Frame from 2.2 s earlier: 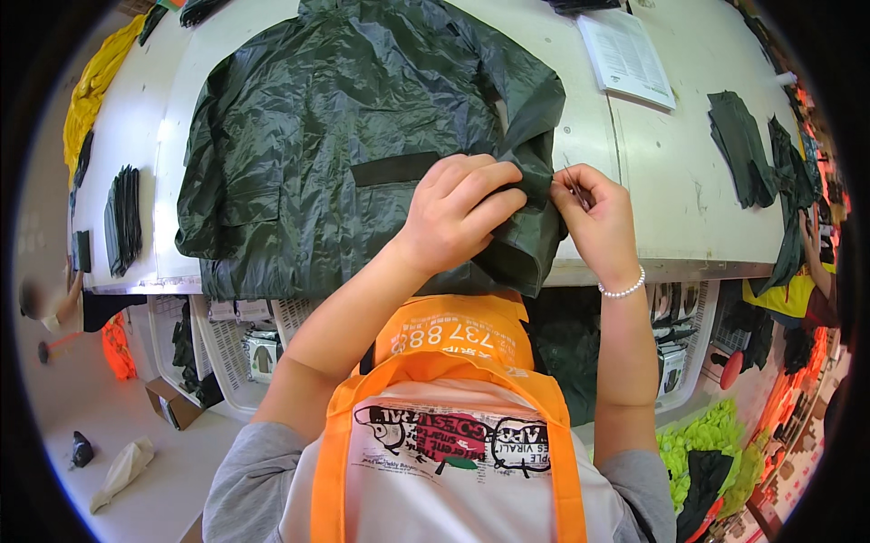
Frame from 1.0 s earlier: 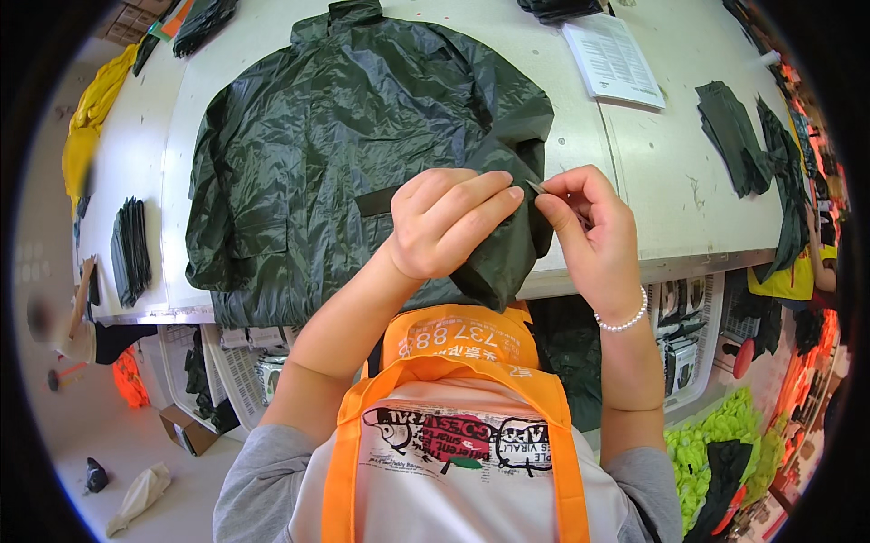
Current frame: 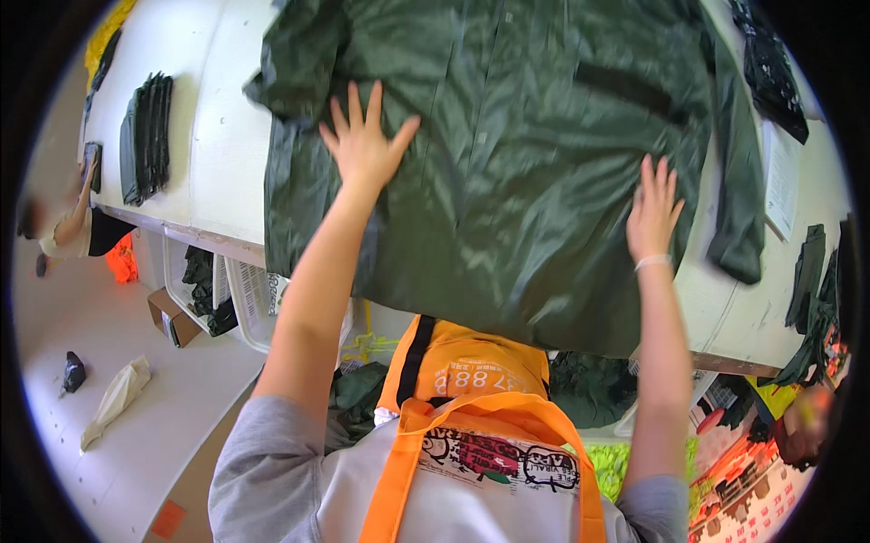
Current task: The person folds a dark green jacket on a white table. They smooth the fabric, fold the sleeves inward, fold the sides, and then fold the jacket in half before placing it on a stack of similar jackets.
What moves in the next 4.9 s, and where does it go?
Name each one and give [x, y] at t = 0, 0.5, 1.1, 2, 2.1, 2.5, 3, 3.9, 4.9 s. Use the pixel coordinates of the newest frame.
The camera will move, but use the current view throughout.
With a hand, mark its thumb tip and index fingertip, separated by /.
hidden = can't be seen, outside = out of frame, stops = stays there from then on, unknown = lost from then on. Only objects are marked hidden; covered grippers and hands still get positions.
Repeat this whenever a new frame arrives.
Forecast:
dark green jacket: [489, 129] [495, 152] [495, 152] [486, 130] [485, 127] [485, 127] [490, 123] [494, 118] [498, 139]
small thread snips: hidden hidden [562, 359] [533, 400] [537, 407] [558, 415] [535, 426] [531, 421] [480, 405]
left hand: [415, 125]/[377, 84] [477, 132]/[467, 77] [473, 314]/[463, 317] [503, 387]/[507, 374] [507, 392]/[509, 379] [508, 408]/[515, 395] [505, 417]/[515, 406] [497, 404]/[510, 394] [434, 393]/[440, 384]
right hand: [642, 191]/[647, 158] [641, 121]/[635, 96] [561, 351]/[559, 340] [520, 397]/[528, 396] [522, 401]/[529, 401] [543, 418]/[553, 408] [525, 426]/[539, 423] [515, 417]/[525, 410] [471, 410]/[480, 399]

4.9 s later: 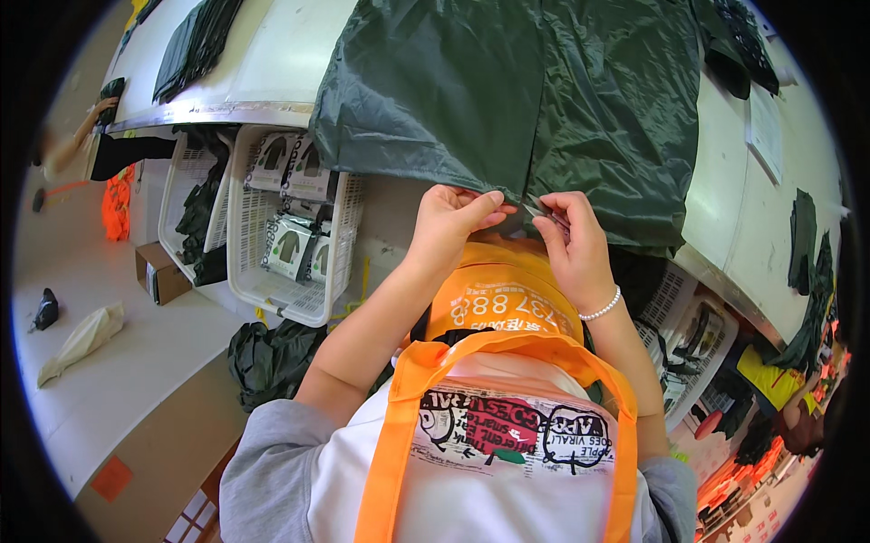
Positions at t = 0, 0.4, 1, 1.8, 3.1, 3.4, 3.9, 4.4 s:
dark green jacket: [530, 75] [532, 72] [533, 62] outside [551, 0] [546, 4] [546, 17] [550, 22]
small thread snips: [548, 214] [547, 207] [548, 198] [558, 183] [590, 132] [593, 123] [568, 128] [584, 145]
left hand: [497, 194]/[500, 196] [501, 191]/[510, 198] [503, 193]/[507, 194] [516, 197]/[515, 178] [534, 109]/[535, 117] [522, 97]/[524, 114] [528, 111]/[527, 126] [522, 119]/[524, 130]
right hand: [537, 222]/[548, 206] [534, 212]/[546, 198] [521, 191]/[526, 197] [532, 172]/[531, 182] [557, 112]/[568, 111] [568, 126]/[590, 107] [556, 133]/[574, 114] [547, 136]/[564, 115]

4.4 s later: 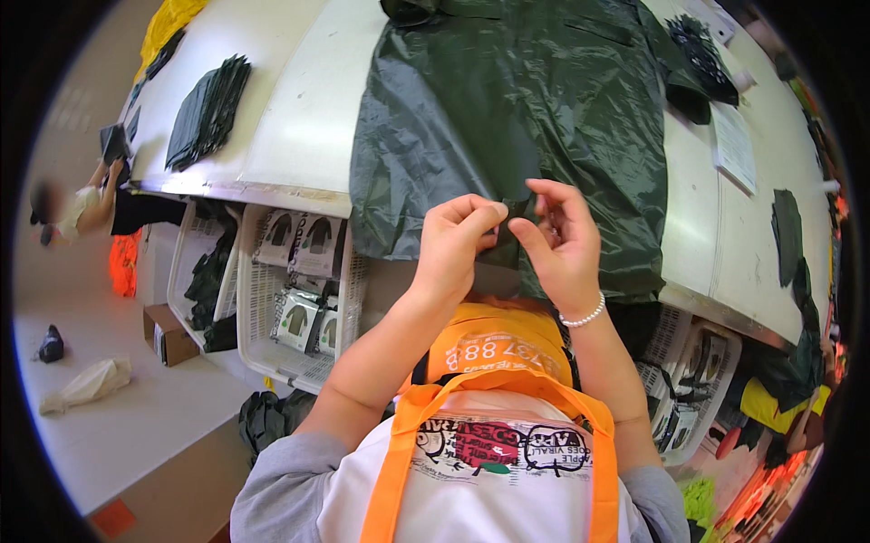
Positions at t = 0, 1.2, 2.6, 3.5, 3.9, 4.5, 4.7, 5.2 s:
dark green jacket: [514, 106] [564, 126] [551, 167] [573, 172] [573, 170] [523, 128] [533, 130] [541, 130]
small thread snips: [546, 221] [681, 312] [666, 289] [678, 295] [676, 293] [602, 312] [575, 384] [738, 241]
left hand: [496, 206]/[498, 215] [564, 186]/[571, 150] [627, 282]/[630, 285] [643, 281]/[645, 277] [642, 282]/[643, 279] [615, 292]/[594, 304] [574, 159]/[572, 127] [486, 261]/[492, 227]
right hand: [516, 219]/[529, 198] [668, 307]/[666, 303] [644, 277]/[649, 277] [654, 296]/[664, 286] [653, 293]/[663, 283] [586, 314]/[597, 290] [559, 393]/[566, 375] [730, 246]/[734, 238]

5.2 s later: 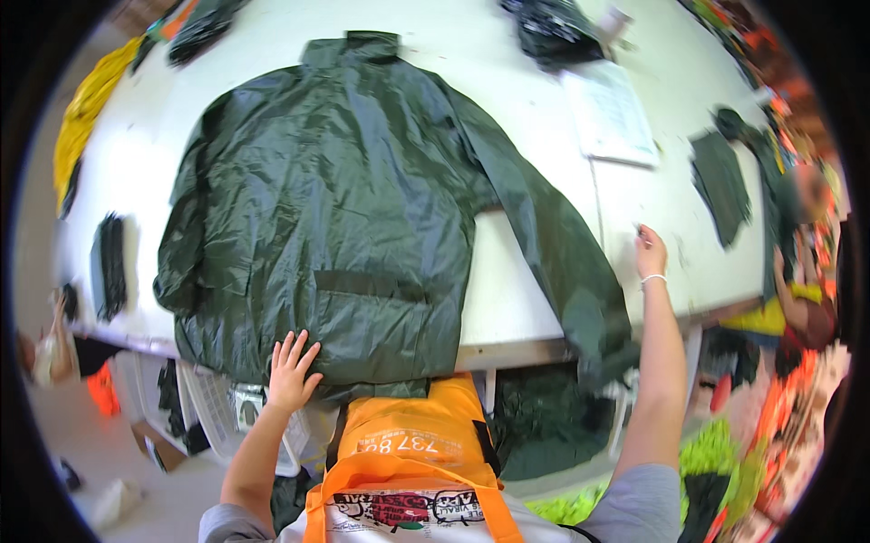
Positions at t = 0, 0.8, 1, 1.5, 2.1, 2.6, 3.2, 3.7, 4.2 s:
dark green jacket: [340, 217] [311, 239] [361, 362] [436, 526] [110, 287] [225, 239] [221, 246] [238, 236] [253, 230]
small thread snips: [642, 235] [634, 181] stops
left hand: [319, 376]/[313, 345] [347, 306]/[357, 283] outside/[225, 534] outside [136, 397]/[137, 385] [161, 275]/[143, 283] [160, 292]/[146, 286] [165, 361]/[169, 362] [168, 339]/[149, 330]
right hand: [636, 239]/[639, 226] [461, 215]/[454, 208] [477, 264]/[483, 248] [620, 476]/[656, 457] unknown

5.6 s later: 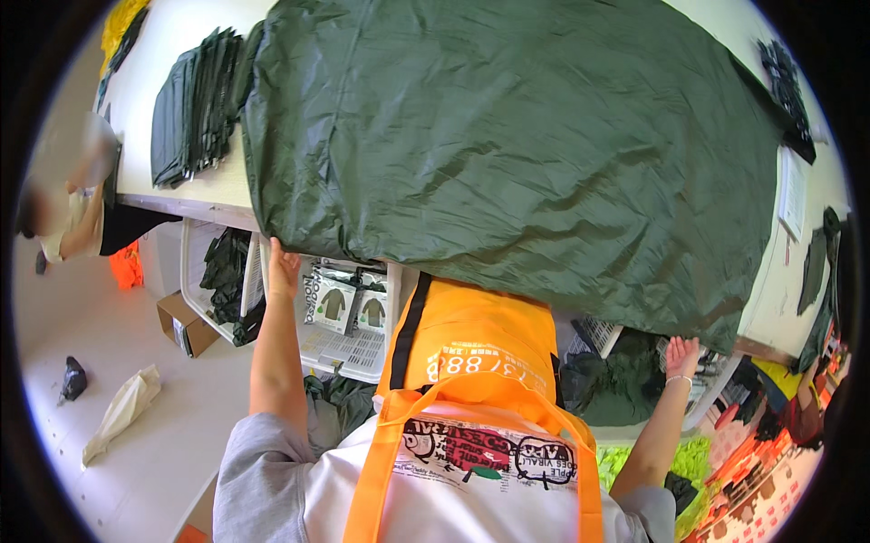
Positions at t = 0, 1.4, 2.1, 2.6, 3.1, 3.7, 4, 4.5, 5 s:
dark green jacket: [503, 149] [530, 85] [508, 83] [515, 81] [510, 93] [533, 91] [533, 98] [497, 91] [476, 89]
left hand: [270, 241]/[287, 235] [264, 140]/[254, 142] [272, 126]/[264, 140] [270, 132]/[260, 144] [273, 145]/[267, 149] [281, 143]/[270, 144] [277, 146]/[265, 149] [289, 138]/[278, 138] [286, 143]/[275, 145]
right hand: [698, 335]/[684, 338] [695, 199]/[709, 178] [551, 174]/[554, 173] [592, 196]/[596, 180] [587, 156]/[585, 178] [678, 204]/[693, 209] [587, 144]/[590, 128] [372, 284]/[389, 269] [643, 191]/[651, 194]

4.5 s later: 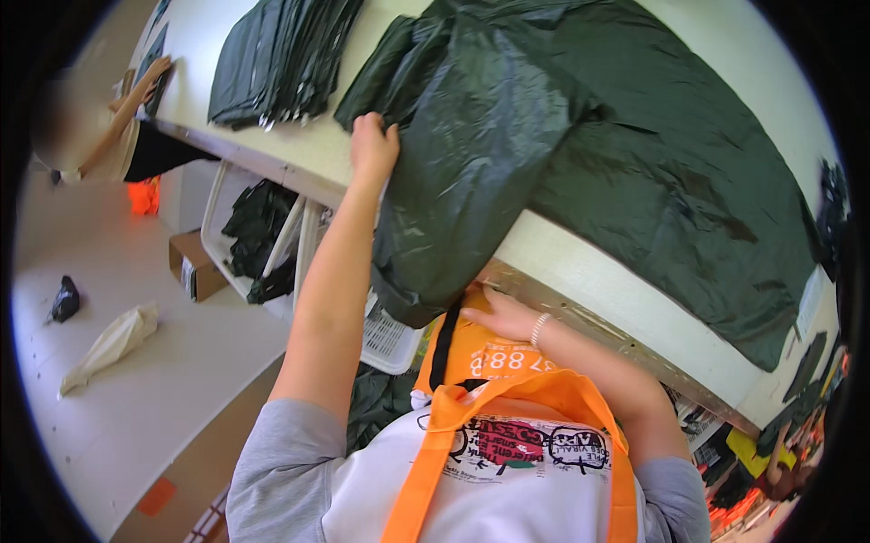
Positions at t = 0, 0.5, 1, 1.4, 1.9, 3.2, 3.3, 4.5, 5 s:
dark green jacket: [618, 156] [607, 153] [638, 166] [687, 189] [667, 156] [641, 252] [641, 257] [551, 211] [571, 219]
left hand: [394, 127]/[380, 122] [389, 130]/[375, 129] [549, 168]/[561, 127] [598, 154]/[604, 114] [567, 55]/[552, 20] [438, 193]/[441, 174] [438, 196]/[442, 178] [476, 253]/[478, 234] [472, 135]/[454, 94]
right hand: [465, 308]/[476, 293] [709, 291]/[710, 290] [731, 308]/[731, 318] [747, 298]/[751, 296] [754, 222]/[757, 212] [734, 374]/[748, 349] [737, 379]/[752, 354] [765, 131]/[770, 129] unknown

